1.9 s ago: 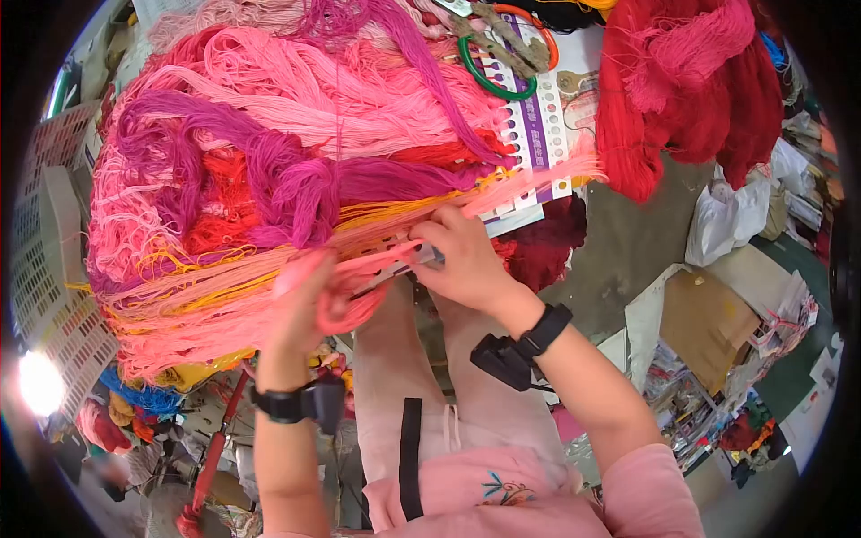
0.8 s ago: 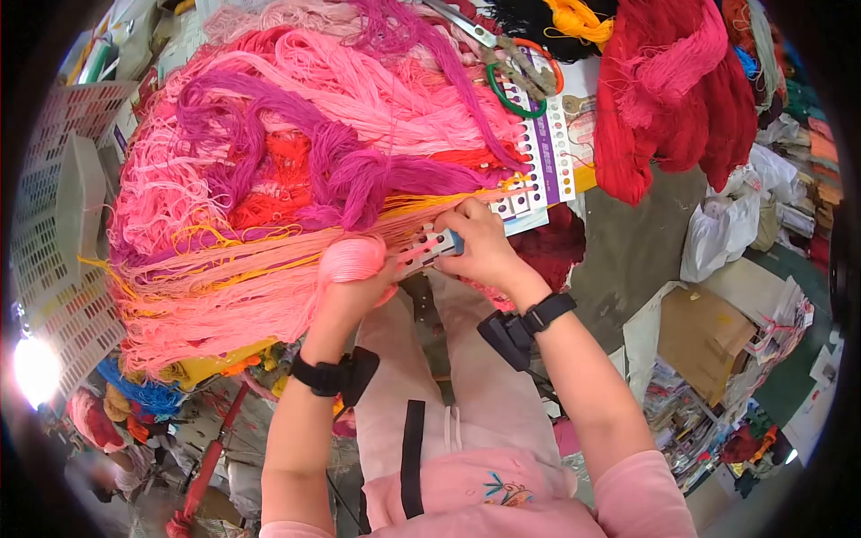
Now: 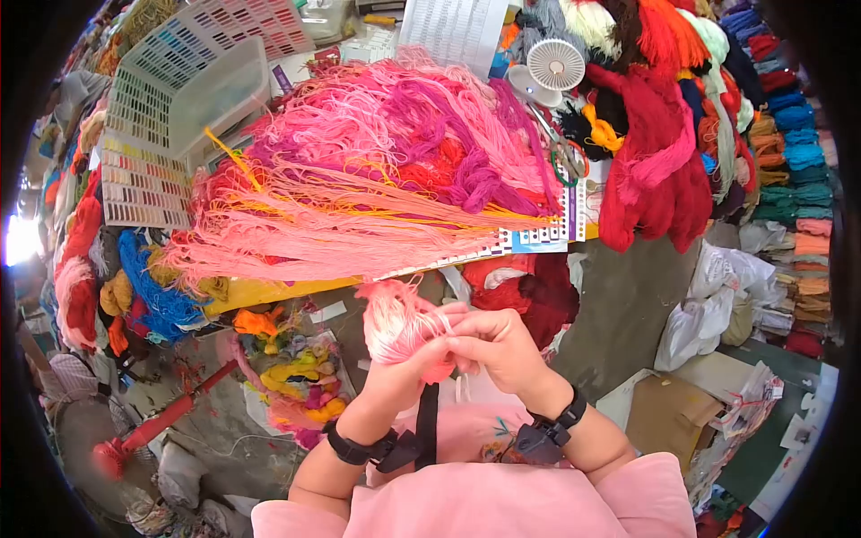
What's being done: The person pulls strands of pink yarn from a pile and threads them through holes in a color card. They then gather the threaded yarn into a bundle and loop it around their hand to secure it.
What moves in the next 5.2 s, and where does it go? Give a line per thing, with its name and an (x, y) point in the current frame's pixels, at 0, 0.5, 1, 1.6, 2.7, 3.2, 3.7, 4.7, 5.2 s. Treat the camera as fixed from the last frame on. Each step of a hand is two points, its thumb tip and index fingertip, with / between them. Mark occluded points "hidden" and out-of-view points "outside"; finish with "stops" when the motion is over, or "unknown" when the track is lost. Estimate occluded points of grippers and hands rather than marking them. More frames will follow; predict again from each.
pink yarn skein: (404, 327) (345, 391) (305, 409) (304, 411) (312, 419) (300, 411) (299, 414) (357, 362) (315, 301)
length of pink yarn strands: hidden hidden hidden hidden hidden hidden hidden (420, 402) (544, 221)
left hand: (416, 324)/(452, 303) (369, 389)/(403, 374) (330, 410)/(356, 389) (283, 407)/(369, 381) (288, 406)/(366, 392) (317, 410)/(336, 396) (278, 398)/(353, 382) (386, 362)/(379, 394) (222, 349)/(223, 360)
right hand: (457, 339)/(450, 344) (408, 414)/(397, 410) (363, 436)/(355, 430) (350, 420)/(347, 421) (355, 434)/(348, 431) (350, 433)/(345, 430) (331, 425)/(330, 422) (441, 405)/(446, 411) (676, 166)/(676, 173)

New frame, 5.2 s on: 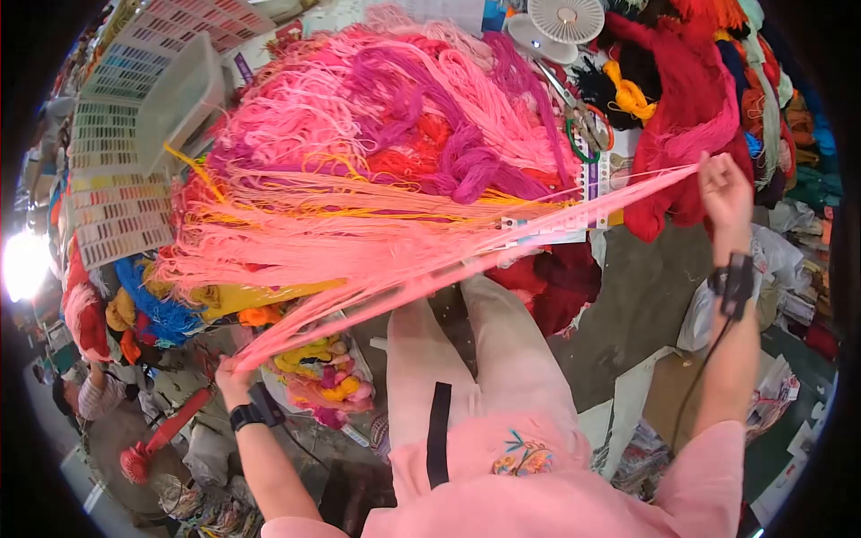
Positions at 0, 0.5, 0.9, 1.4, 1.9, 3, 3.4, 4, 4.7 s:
pink yarn skein: (276, 336) (225, 344) (464, 224) (505, 226) (491, 225) (421, 233) (487, 233) (372, 271) (310, 424)
white perforated color card with blue label: (484, 246) (484, 246) (484, 246) (516, 238) (507, 240) (502, 246) (507, 243) (490, 246) (474, 260)
length of pink yarn strands: (552, 222) (689, 165) (612, 154) (601, 178) (595, 178) (503, 219) (469, 213) (418, 226) hidden
left hand: (222, 354)/(224, 365) (176, 345)/(180, 337) (504, 216)/(509, 224) (531, 229)/(534, 235) (519, 226)/(519, 232) (377, 195)/(390, 196) (523, 227)/(521, 223) (327, 246)/(338, 238) (325, 429)/(355, 391)
right hand: (725, 155)/(725, 165) (795, 120)/(792, 115) (560, 211)/(559, 208) (545, 242)/(544, 222) (549, 238)/(542, 224) (542, 231)/(541, 226) (540, 227)/(534, 221) (527, 238)/(529, 217) (370, 434)/(363, 434)

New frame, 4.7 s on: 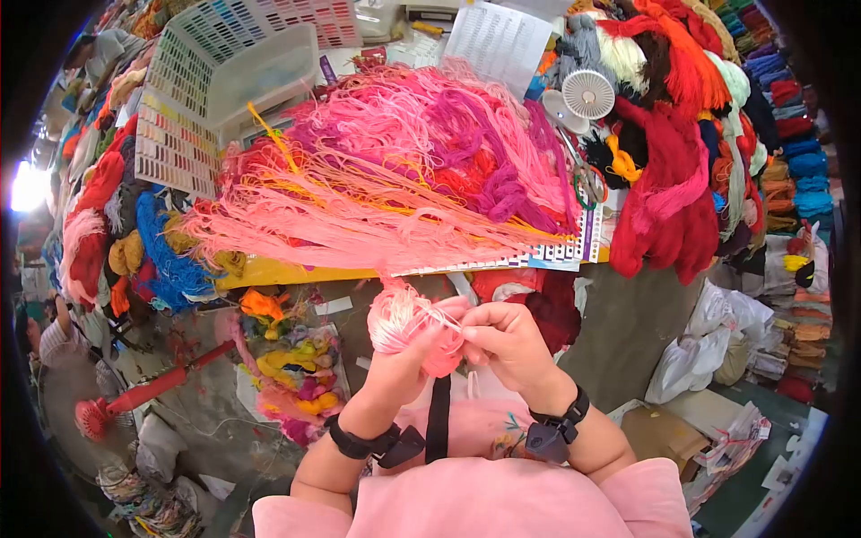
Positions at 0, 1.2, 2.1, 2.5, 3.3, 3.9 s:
pink yarn skein: (410, 327) (357, 380) (374, 382) (386, 388) (390, 398) (395, 388)
left hand: (433, 323)/(454, 300) (372, 372)/(406, 358) (360, 364)/(433, 355) (363, 366)/(443, 364) (363, 372)/(442, 372) (410, 378)/(438, 343)
right hand: (467, 331)/(460, 333) (413, 400)/(399, 395) (452, 371)/(443, 384) (416, 404)/(423, 407) (461, 398)/(451, 405) (436, 401)/(427, 396)

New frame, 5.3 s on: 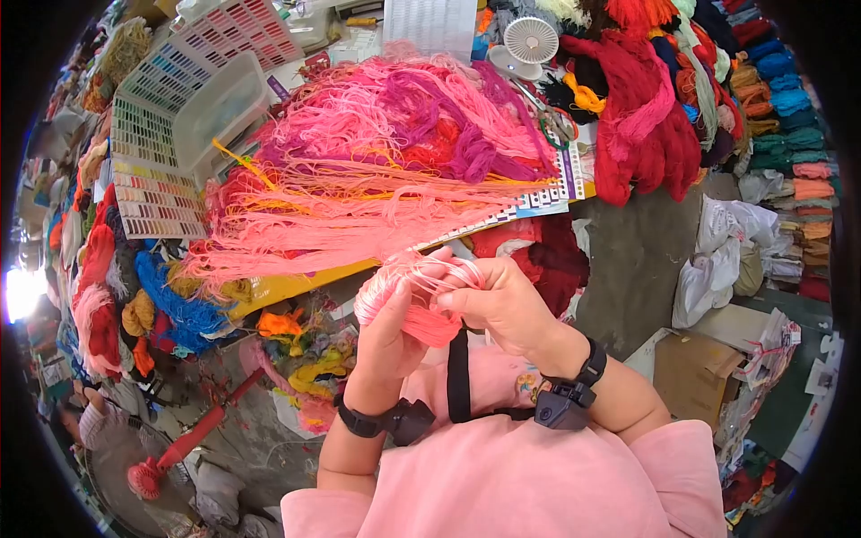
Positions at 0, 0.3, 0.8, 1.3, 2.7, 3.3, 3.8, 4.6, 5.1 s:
pink yarn skein: (406, 296) (423, 278) (461, 243) (373, 231) (428, 202) (356, 233) (308, 300) (495, 202) (512, 198)
white perforated color card with blue label: (495, 215) (495, 215) (495, 215) (495, 215) (495, 215) (495, 215) (495, 215) (495, 215) (519, 214)
length of pink yarn strands: hidden hidden (518, 262) (546, 170) (543, 151) (550, 184) (564, 201) (584, 171) (583, 187)
left hand: (406, 283)/(435, 260) (444, 278)/(453, 248) (496, 247)/(490, 262) (275, 300)/(282, 297) (450, 191)/(444, 197) (350, 219)/(351, 216) (290, 300)/(292, 302) (520, 201)/(526, 203) (534, 200)/(537, 203)
right hand: (446, 300)/(432, 295) (467, 281)/(455, 276) (541, 263)/(546, 268) (650, 118)/(653, 124) (642, 145)/(640, 147) (659, 154)/(660, 159) (709, 165)/(695, 157) (551, 184)/(551, 182) (548, 211)/(544, 191)

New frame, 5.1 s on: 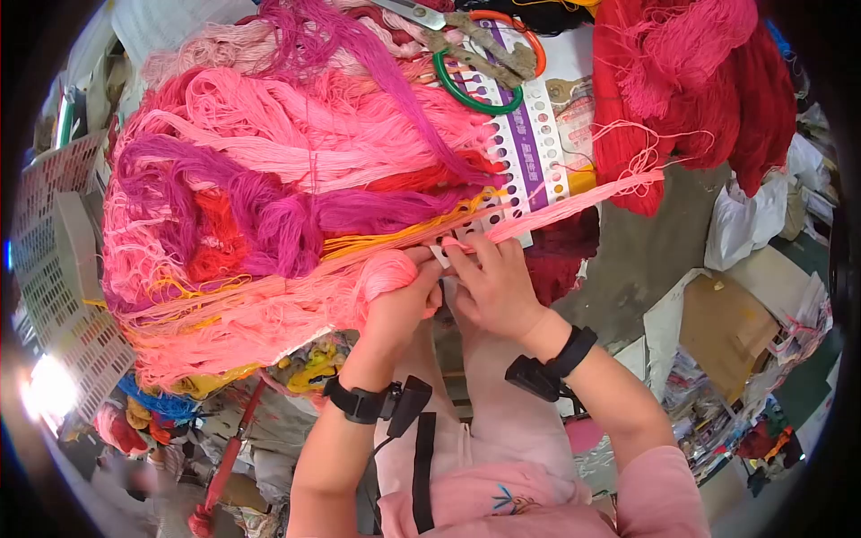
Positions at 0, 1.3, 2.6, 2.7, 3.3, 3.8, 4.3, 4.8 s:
pink yarn skein: (387, 276) (390, 279) (238, 378) (236, 437) outside outside outside outside
white perforated color card with blue label: (433, 258) (430, 277) (397, 273) (392, 272) (415, 236) stops
length of pink yarn strands: (558, 210) (526, 211) (287, 322) hidden hidden hidden hidden hidden
left hand: (438, 264)/(448, 264) (421, 269)/(436, 269) (174, 370)/(178, 358) (200, 444)/(215, 442) outside outside outside outside
right hand: (472, 281)/(456, 245) (451, 263)/(436, 258) (435, 281)/(428, 246) (435, 290)/(429, 255) outside outside outside outside

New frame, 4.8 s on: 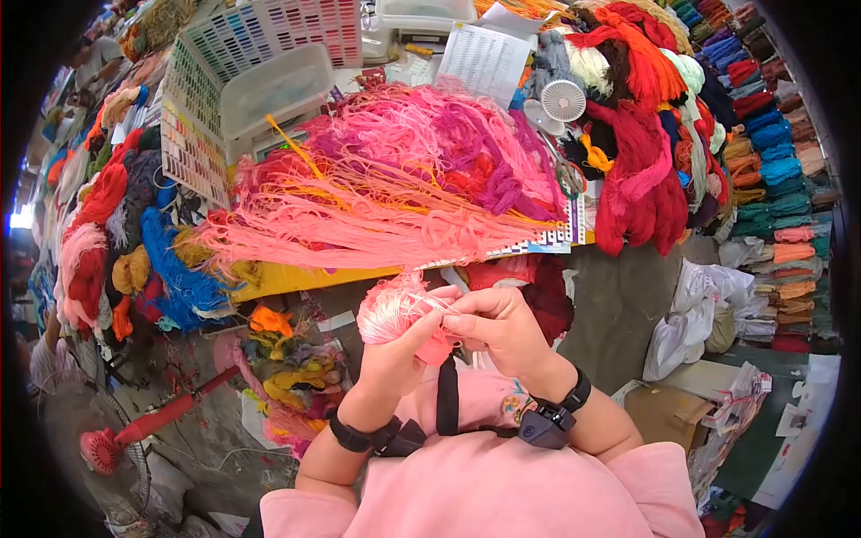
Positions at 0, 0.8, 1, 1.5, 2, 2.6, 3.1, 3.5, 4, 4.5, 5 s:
pink yarn skein: (404, 316) (389, 319) (391, 318) (393, 313) (406, 307) (404, 294) (418, 290) (432, 288) (468, 277) (533, 245) (479, 216)
left hand: (425, 312)/(445, 288) (405, 302)/(426, 290) (410, 304)/(432, 287) (404, 299)/(430, 285) (404, 286)/(442, 275) (426, 289)/(434, 277) (391, 263)/(440, 260) (399, 260)/(451, 257) (453, 254)/(495, 255) (563, 254)/(555, 277) (331, 266)/(327, 277)
right hand: (452, 321)/(445, 319) (437, 311)/(425, 306) (427, 317)/(415, 307) (445, 306)/(438, 307) (443, 314)/(440, 314) (444, 307)/(436, 305) (467, 285)/(460, 288) (472, 296)/(472, 298) (490, 287)/(488, 289) (582, 281)/(582, 285) (647, 177)/(645, 176)

